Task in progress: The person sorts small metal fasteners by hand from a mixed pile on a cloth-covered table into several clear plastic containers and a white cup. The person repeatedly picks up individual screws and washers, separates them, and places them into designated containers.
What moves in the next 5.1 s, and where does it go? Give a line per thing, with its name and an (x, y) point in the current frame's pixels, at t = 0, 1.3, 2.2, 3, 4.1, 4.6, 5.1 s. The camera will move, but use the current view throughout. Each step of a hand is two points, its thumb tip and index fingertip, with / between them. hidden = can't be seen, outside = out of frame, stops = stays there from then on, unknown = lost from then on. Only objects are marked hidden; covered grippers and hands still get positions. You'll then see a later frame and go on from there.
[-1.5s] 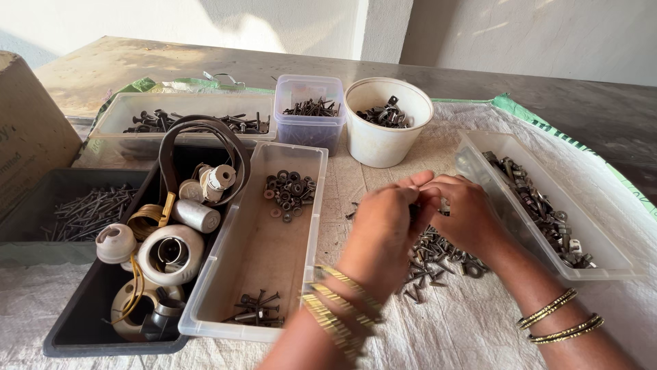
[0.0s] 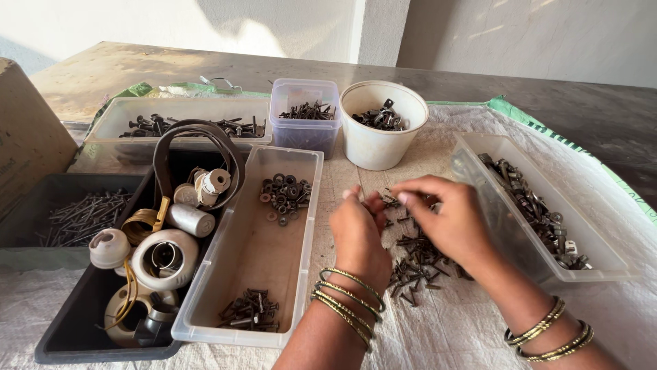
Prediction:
handful of dark screws: hidden (376, 209) (375, 204) (363, 200) (369, 206) (378, 211) (370, 203)
left hand: (349, 191)/(363, 185) (356, 196)/(370, 189) (362, 199)/(373, 191) (354, 198)/(365, 189) (366, 210)/(369, 193) (366, 203)/(376, 192) (371, 203)/(368, 191)
right hand: (402, 197)/(395, 187) (398, 203)/(390, 190) (396, 201)/(391, 192) (410, 202)/(404, 195) (409, 208)/(406, 197) (389, 213)/(384, 206) (410, 227)/(408, 216)

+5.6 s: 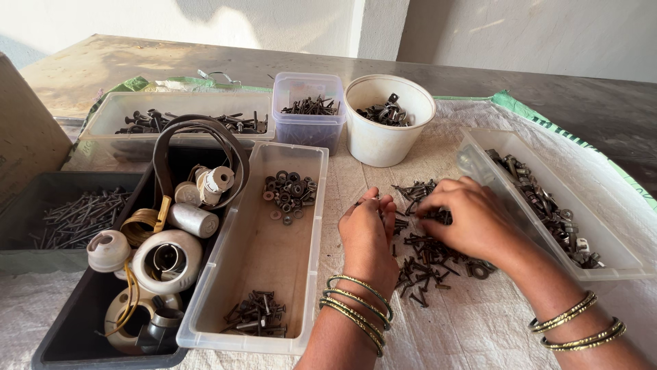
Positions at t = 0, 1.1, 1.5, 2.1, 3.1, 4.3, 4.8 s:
pile of dark mixed screws: (425, 255) (425, 255) (425, 255) (425, 255) (425, 255) (422, 232) (420, 217)
left hand: (373, 202)/(377, 189) (372, 203)/(376, 190) (372, 201)/(386, 193) (366, 202)/(374, 186) (300, 182)/(308, 215) (504, 299)/(449, 218) (412, 231)/(388, 200)
right hand: (418, 229)/(418, 213) (434, 207)/(419, 203) (407, 192)/(405, 185) (415, 220)/(404, 209) (420, 213)/(417, 202) (452, 224)/(447, 212) (444, 224)/(436, 217)

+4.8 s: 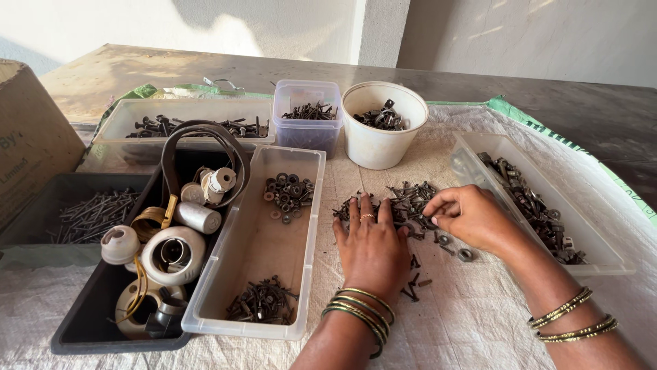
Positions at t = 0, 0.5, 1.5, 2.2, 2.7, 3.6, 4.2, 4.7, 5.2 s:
large metal washer: (465, 254) (465, 254) (465, 254) (465, 254) (465, 254) (465, 254) (456, 213) hidden hidden
small metal washer: (443, 239) (443, 239) (443, 239) (443, 239) (444, 225) (444, 198) hidden hidden hidden
left hand: (403, 227)/(381, 199) (388, 186)/(403, 195) (376, 194)/(393, 195) (378, 196)/(398, 196) (394, 204)/(400, 188) (386, 201)/(398, 195) (384, 204)/(396, 195) (381, 201)/(391, 192) (384, 196)/(393, 198)
right hand: (435, 222)/(428, 216) (425, 197)/(418, 185) (417, 210)/(415, 205) (421, 193)/(419, 185) (439, 241)/(438, 230) (421, 209)/(419, 205) (436, 231)/(434, 224) (427, 218)/(433, 208) (420, 192)/(415, 187)

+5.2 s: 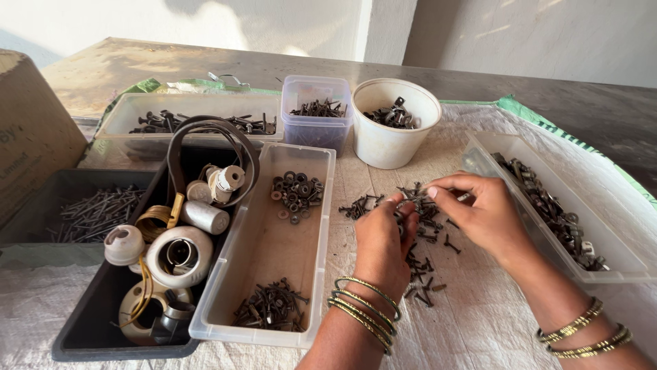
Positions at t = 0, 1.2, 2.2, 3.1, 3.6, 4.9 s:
pile of dark mixed screws: (425, 226) (425, 226) (412, 239) (419, 236) stops
left hand: (395, 197)/(404, 199) (295, 138)/(295, 138) (368, 207)/(358, 185) (391, 204)/(392, 188) stops
right hand: (432, 194)/(427, 188) (420, 234)/(414, 221) (417, 231)/(399, 224) (431, 231)/(428, 224) (438, 234)/(430, 225) (420, 245)/(419, 229)

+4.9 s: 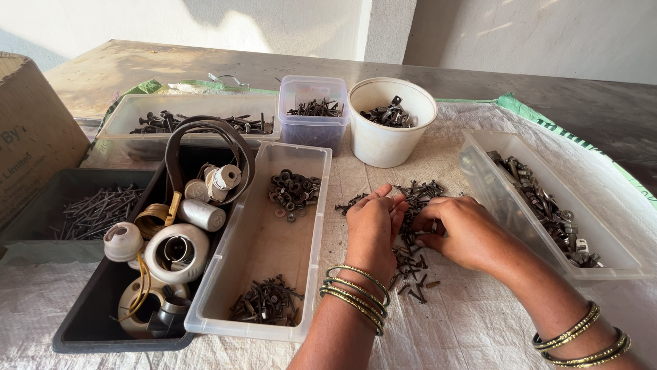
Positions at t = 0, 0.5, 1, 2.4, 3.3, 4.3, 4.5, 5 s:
right hand: (417, 242)/(416, 227) (430, 218)/(428, 212) (444, 229)/(440, 212) (440, 228)/(432, 218) (438, 237)/(436, 228) (426, 239)/(419, 226) (428, 227)/(423, 216) (427, 197)/(423, 190)

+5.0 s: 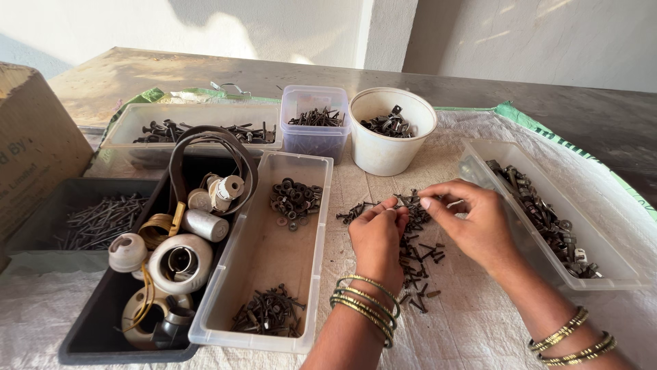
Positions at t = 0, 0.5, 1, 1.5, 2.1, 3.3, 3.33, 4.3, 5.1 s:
left hand: (394, 205)/(400, 196) (340, 235)/(338, 236) (276, 280)/(286, 297) (423, 181)/(423, 174) (389, 196)/(403, 196) (400, 203)/(406, 198) (400, 205)/(404, 196) (394, 199)/(403, 195) (392, 207)/(402, 198)
right hand: (425, 204)/(422, 197) (414, 217)/(413, 211) (411, 222)/(408, 216) (387, 248)/(380, 235) (419, 204)/(413, 193) (431, 200)/(423, 190) (430, 203)/(421, 191) (427, 212)/(423, 197) (469, 209)/(446, 186)

